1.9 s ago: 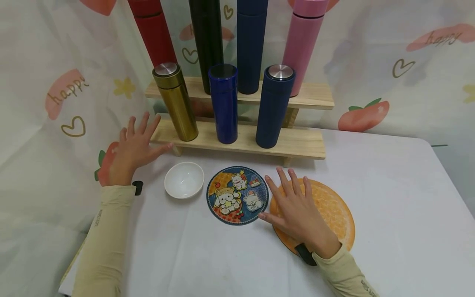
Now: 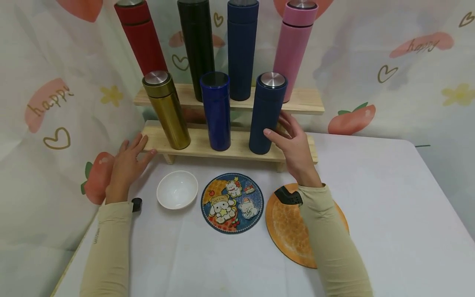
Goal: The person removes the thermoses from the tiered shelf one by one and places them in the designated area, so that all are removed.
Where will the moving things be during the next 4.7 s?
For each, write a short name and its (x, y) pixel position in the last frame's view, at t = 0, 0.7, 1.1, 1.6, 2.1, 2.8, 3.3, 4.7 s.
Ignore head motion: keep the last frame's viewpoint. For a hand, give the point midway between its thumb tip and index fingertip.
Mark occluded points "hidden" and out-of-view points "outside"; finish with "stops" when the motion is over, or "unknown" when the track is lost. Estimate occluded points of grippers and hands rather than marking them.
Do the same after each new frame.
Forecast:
matte navy thermos with silver top: (266, 114) (267, 115) (269, 116) (283, 118) (304, 114) (343, 107) (351, 105) (335, 114)
right hand: (281, 119) (274, 118) (276, 119) (290, 121) (309, 118) (343, 113) (350, 110) (340, 116)

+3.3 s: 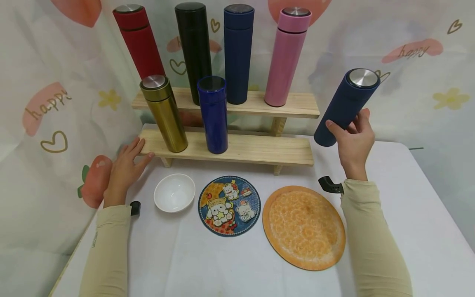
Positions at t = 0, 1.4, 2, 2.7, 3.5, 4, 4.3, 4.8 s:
matte navy thermos with silver top: (344, 108) (329, 118) stops
right hand: (344, 113) (335, 119) (337, 120) (347, 98) (291, 104) (262, 106) (249, 106) (230, 110)

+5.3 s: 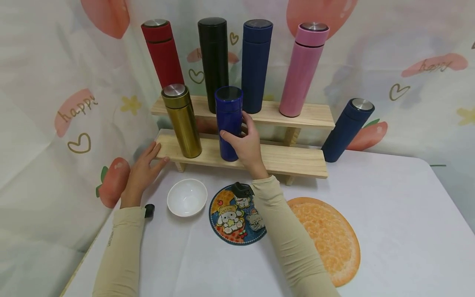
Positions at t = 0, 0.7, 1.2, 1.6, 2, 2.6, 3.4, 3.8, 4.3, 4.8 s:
glossy royal blue thermos: (229, 124) (242, 125) (263, 125) (284, 129) (301, 134) (329, 134) (360, 137) (369, 138) (378, 142) (381, 141)
right hand: (239, 120) (252, 120) (272, 122) (292, 125) (309, 130) (337, 131) (367, 135) (377, 136) (385, 138) (386, 138)

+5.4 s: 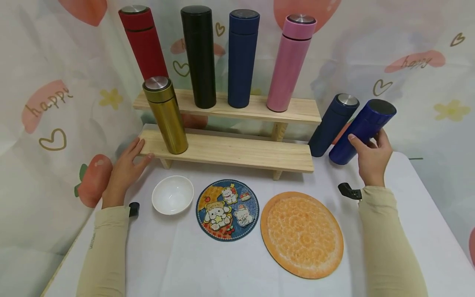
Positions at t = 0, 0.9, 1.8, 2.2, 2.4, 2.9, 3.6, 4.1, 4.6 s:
right hand: (366, 128) (364, 125) (368, 126) (385, 122) (387, 122) (368, 119) (316, 118) (284, 123) (255, 126)

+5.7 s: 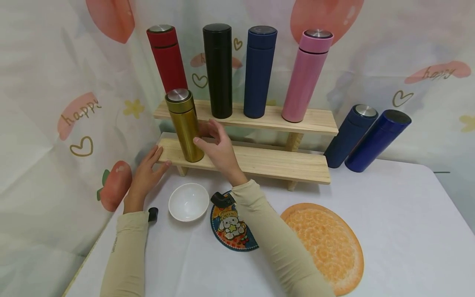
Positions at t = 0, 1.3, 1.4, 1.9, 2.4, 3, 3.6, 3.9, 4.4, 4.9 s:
gold thermos: (186, 125) (188, 127) (190, 128) (198, 128) (213, 124) (240, 129) (266, 126) (278, 125) (298, 126) (319, 132)
right hand: (212, 129) (201, 127) (203, 127) (210, 126) (226, 126) (251, 130) (275, 127) (286, 126) (306, 127) (326, 134)

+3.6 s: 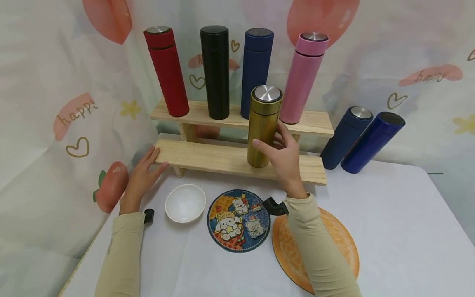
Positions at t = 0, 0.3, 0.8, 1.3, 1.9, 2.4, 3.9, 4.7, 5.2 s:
gold thermos: (263, 127) (275, 126) (294, 127) (316, 134) (349, 144) (378, 147) (410, 150) (400, 146) (400, 147)
right hand: (272, 128) (283, 127) (302, 128) (322, 135) (354, 145) (381, 149) (411, 149) (401, 146) (405, 148)

